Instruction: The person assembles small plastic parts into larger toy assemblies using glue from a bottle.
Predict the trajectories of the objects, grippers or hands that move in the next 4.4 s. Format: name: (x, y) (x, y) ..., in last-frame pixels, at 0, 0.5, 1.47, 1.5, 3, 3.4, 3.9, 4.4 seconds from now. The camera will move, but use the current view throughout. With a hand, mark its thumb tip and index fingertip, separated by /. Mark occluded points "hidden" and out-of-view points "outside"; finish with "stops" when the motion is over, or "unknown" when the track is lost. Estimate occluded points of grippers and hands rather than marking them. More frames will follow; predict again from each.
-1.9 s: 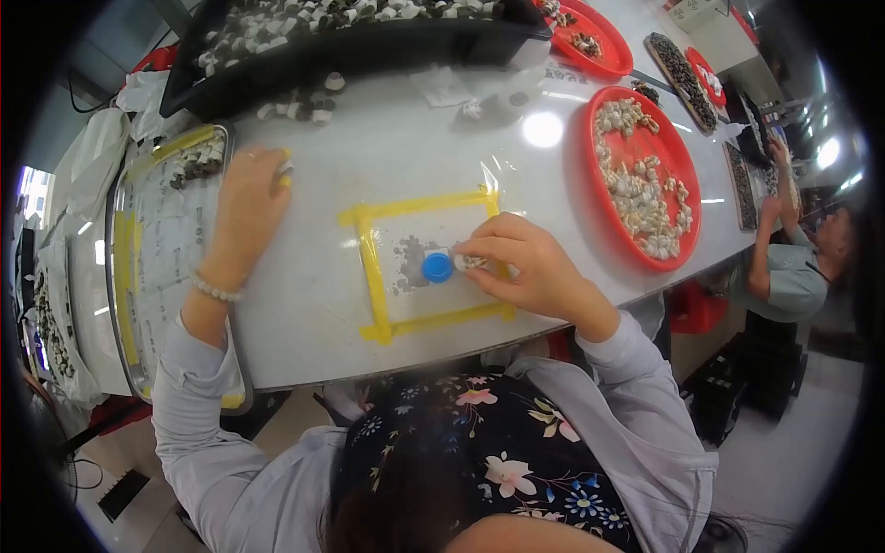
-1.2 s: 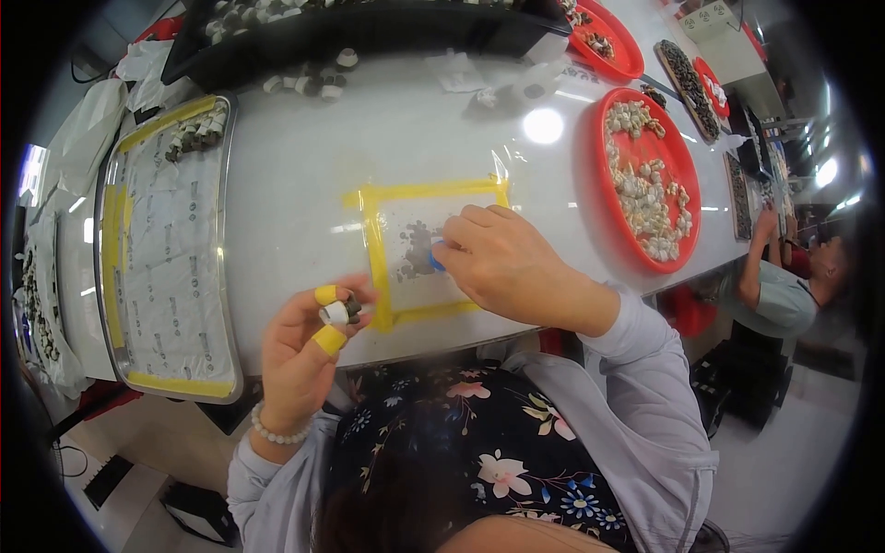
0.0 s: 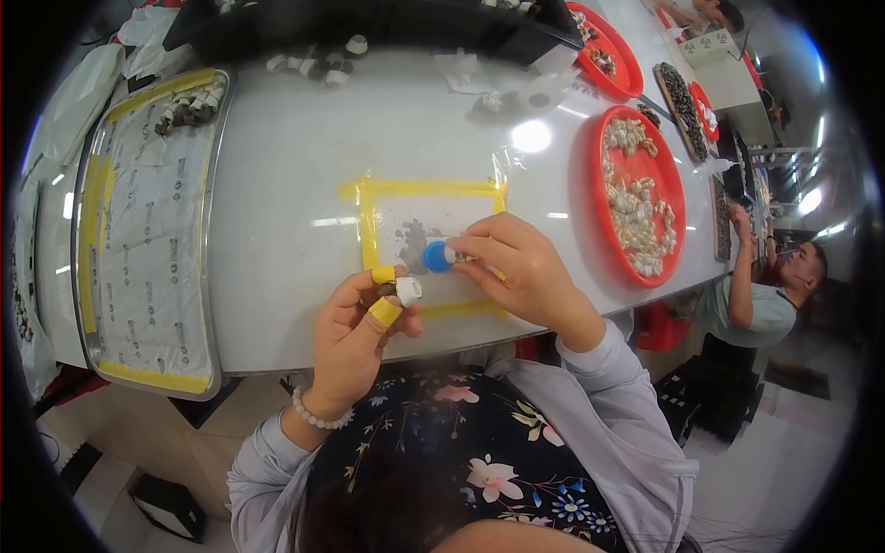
white and dark olive toy base: (402, 290) (407, 291) (411, 296) (412, 296) (381, 283) stops
small white and gold figurine: (455, 254) (460, 253) (435, 286) (436, 286) (404, 269) (404, 274) (412, 276) (403, 273)
small crumpled white tissue: (489, 102) (489, 102) (489, 102) (489, 102) (487, 100) (414, 287) (424, 246) (421, 274)
left hand: (390, 300)/(397, 272) (398, 306)/(394, 274) (401, 307)/(403, 277) (402, 309)/(404, 278) (379, 304)/(372, 271) (386, 308)/(379, 277) stops
right hand: (466, 266)/(457, 245) (469, 267)/(461, 239) (450, 299)/(435, 271) (452, 299)/(436, 273) (487, 110)/(488, 96) (424, 297)/(418, 274) (434, 252)/(436, 230) (425, 284)/(433, 265)

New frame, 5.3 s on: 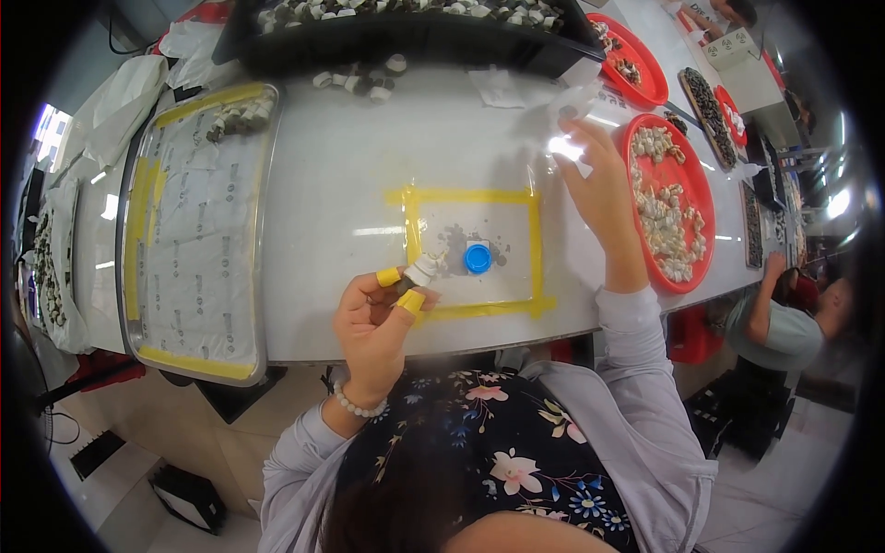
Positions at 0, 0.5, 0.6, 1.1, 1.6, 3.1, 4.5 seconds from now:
white and dark olive toy base: (413, 278) (232, 250) (168, 210) (215, 131) stops
small white and gold figurine: (429, 264) (243, 227) hidden hidden hidden hidden (225, 109)
small crumpled white tissue: (564, 144) (554, 163) (553, 162) (551, 165) (565, 152) stops
translucent white glue bottle: (570, 108) (570, 108) (570, 108) (570, 108) (570, 108) (570, 108) (541, 259)
bunch of white and olive toy bases: (362, 80) (362, 80) (362, 80) (362, 80) (362, 80) (394, 107) (447, 156)
left hand: (411, 299)/(399, 272) (242, 268)/(219, 245) (185, 214)/(170, 199) (205, 144)/(197, 134) (349, 113)/(341, 74) (398, 110)/(384, 91) (337, 293)/(318, 250)
right hand: (563, 156)/(565, 123) (567, 160)/(562, 145) (563, 160)/(560, 145) (562, 163)/(559, 146) (627, 177)/(628, 160) (672, 190)/(672, 184) (535, 276)/(539, 248)

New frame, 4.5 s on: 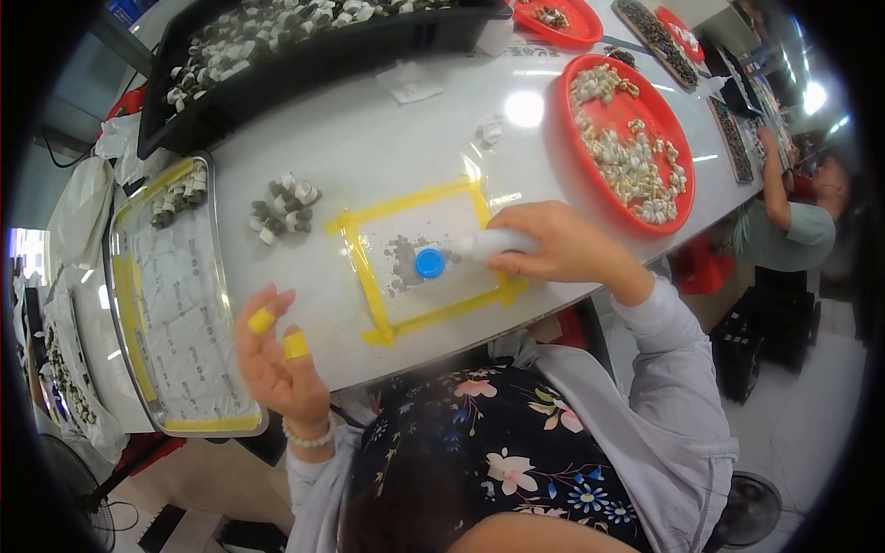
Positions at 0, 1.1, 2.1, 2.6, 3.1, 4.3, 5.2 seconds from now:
translucent white glue bottle: (495, 245) (483, 252) (488, 61) (475, 68) stops
white and dark olive toy base: (271, 231) (271, 231) (293, 227) (303, 225) (361, 287) (397, 302) (394, 299)
small white and gold figurine: hidden hidden hidden hidden (566, 134) (464, 242) hidden
left hand: (303, 330)/(275, 297) (305, 315)/(295, 296) (312, 221)/(308, 182) (309, 243)/(300, 207) (352, 298)/(346, 264) (398, 320)/(390, 284) (389, 308)/(378, 283)
right hand: (496, 262)/(496, 231) (497, 268)/(502, 237) (475, 76)/(484, 54) (619, 107)/(617, 94) (573, 143)/(572, 130) (478, 252)/(466, 232) (447, 274)/(441, 263)

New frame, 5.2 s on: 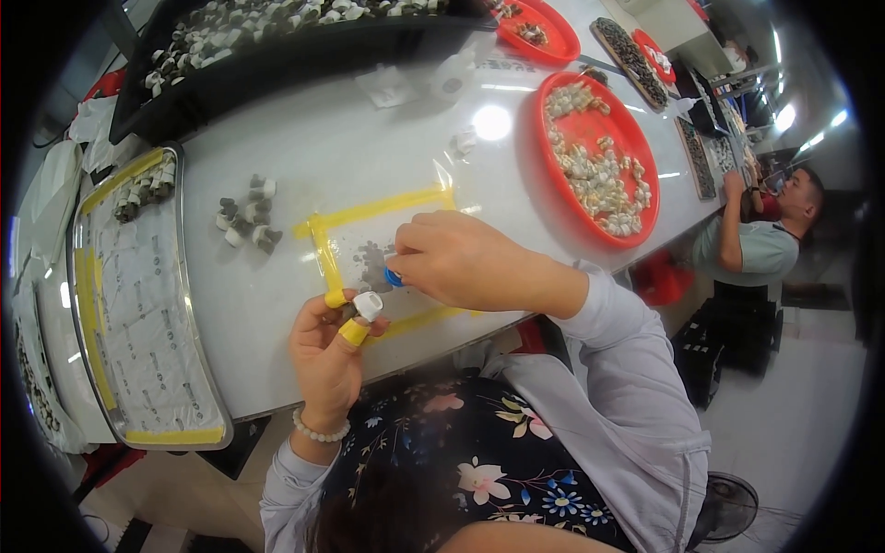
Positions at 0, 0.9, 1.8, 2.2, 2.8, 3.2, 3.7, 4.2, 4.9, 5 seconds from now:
white and dark olive toy base: (364, 307) (370, 304) (379, 309) (364, 311) (174, 242) (121, 217) (113, 213) stops
small white and gold figurine: hidden (400, 266) (391, 300) (375, 291) hidden hidden hidden (111, 201) stops
white and dark olive toy base: (265, 238) (265, 238) (265, 238) (265, 238) (265, 238) (265, 238) (276, 252) (288, 267) (333, 303) (344, 309)
small white and gold figurine: hidden hidden hidden hidden hidden (525, 174) (452, 247) (459, 250) (408, 270) (407, 271)
left hand: (356, 317)/(345, 291) (367, 319)/(358, 291) (376, 321)/(370, 305) (359, 324)/(342, 297) (99, 259)/(90, 251) (114, 221)/(104, 214) (272, 270)/(278, 240) (293, 306)/(278, 271) (343, 324)/(324, 286) (352, 328)/(335, 293)
right hand: (415, 282)/(409, 271) (419, 273)/(401, 260) (409, 301)/(387, 285) (562, 157)/(552, 140) (575, 147)/(574, 133) (529, 193)/(514, 161) (463, 259)/(461, 233) (465, 264)/(459, 238) (424, 273)/(408, 263) (423, 274)/(406, 264)

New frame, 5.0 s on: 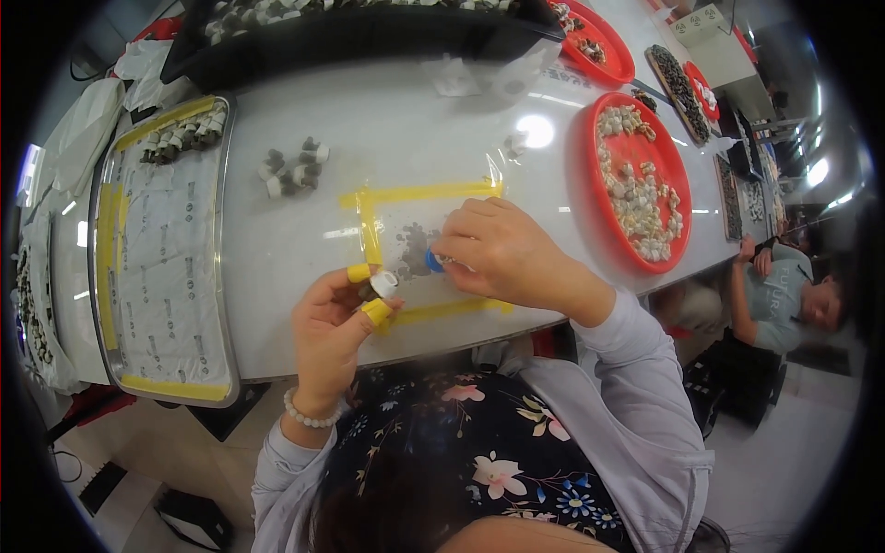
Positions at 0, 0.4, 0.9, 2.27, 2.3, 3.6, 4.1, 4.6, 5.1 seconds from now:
white and dark olive toy base: (380, 285) (407, 290) (412, 292) hidden hidden (140, 158) stops
small white and gold figurine: (445, 259) (446, 256) (431, 282) hidden hidden hidden (139, 148) stops
white and dark olive toy base: (278, 182) (278, 182) (278, 182) (278, 182) (278, 182) (287, 243) (387, 304) (409, 296) (418, 302)
small white and gold figurine: hidden hidden hidden (609, 157) (609, 157) (443, 253) (443, 255) (435, 282) (434, 295)
left hand: (383, 306)/(371, 269) (404, 308)/(398, 274) (403, 309)/(399, 279) (134, 195)/(125, 182) (135, 187)/(125, 176) (297, 262)/(301, 213) (387, 317)/(379, 280) (406, 317)/(395, 283) (414, 315)/(409, 292)
right hand: (460, 264)/(447, 252) (463, 264)/(448, 249) (449, 292)/(432, 269) (617, 166)/(620, 157) (607, 168)/(610, 158) (457, 260)/(445, 246) (459, 267)/(443, 249) (455, 291)/(433, 266) (452, 301)/(429, 277)

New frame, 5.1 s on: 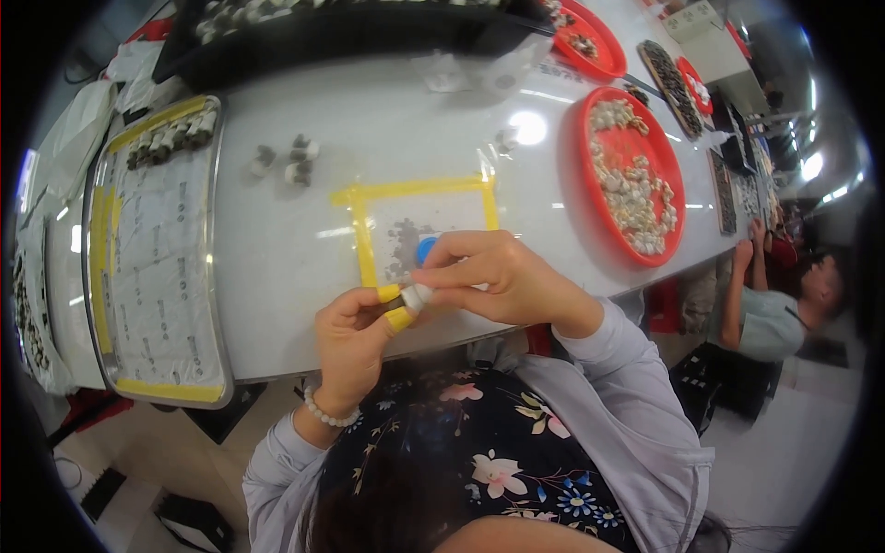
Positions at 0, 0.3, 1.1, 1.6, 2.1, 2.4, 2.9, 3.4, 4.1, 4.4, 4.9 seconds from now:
white and dark olive toy base: (408, 299) (384, 305) hidden hidden hidden hidden hidden hidden hidden hidden hidden
white and dark olive toy base: (261, 162) (261, 162) (261, 162) (261, 162) (264, 174) (308, 280) (394, 292) (404, 288) (412, 299) (403, 297) (184, 262)
small white and gold figurine: hidden hidden hidden (622, 170) (458, 243) (450, 246) (435, 251) (435, 268) (426, 292) (420, 292) (199, 240)
left hand: (404, 312)/(399, 290) (389, 314)/(382, 290) (113, 180)/(104, 179) (146, 162)/(134, 148) (264, 189)/(268, 172) (300, 287)/(294, 239) (390, 310)/(382, 275) (396, 310)/(391, 274) (405, 311)/(405, 288) (391, 307)/(386, 287) (177, 284)/(168, 248)
right hand: (442, 297)/(418, 274) (453, 299)/(428, 275) (616, 176)/(619, 170) (624, 174)/(626, 164) (475, 251)/(462, 228) (448, 262)/(433, 244) (448, 262)/(436, 244) (449, 280)/(433, 255) (440, 302)/(424, 282) (442, 303)/(426, 283) (617, 175)/(619, 171)

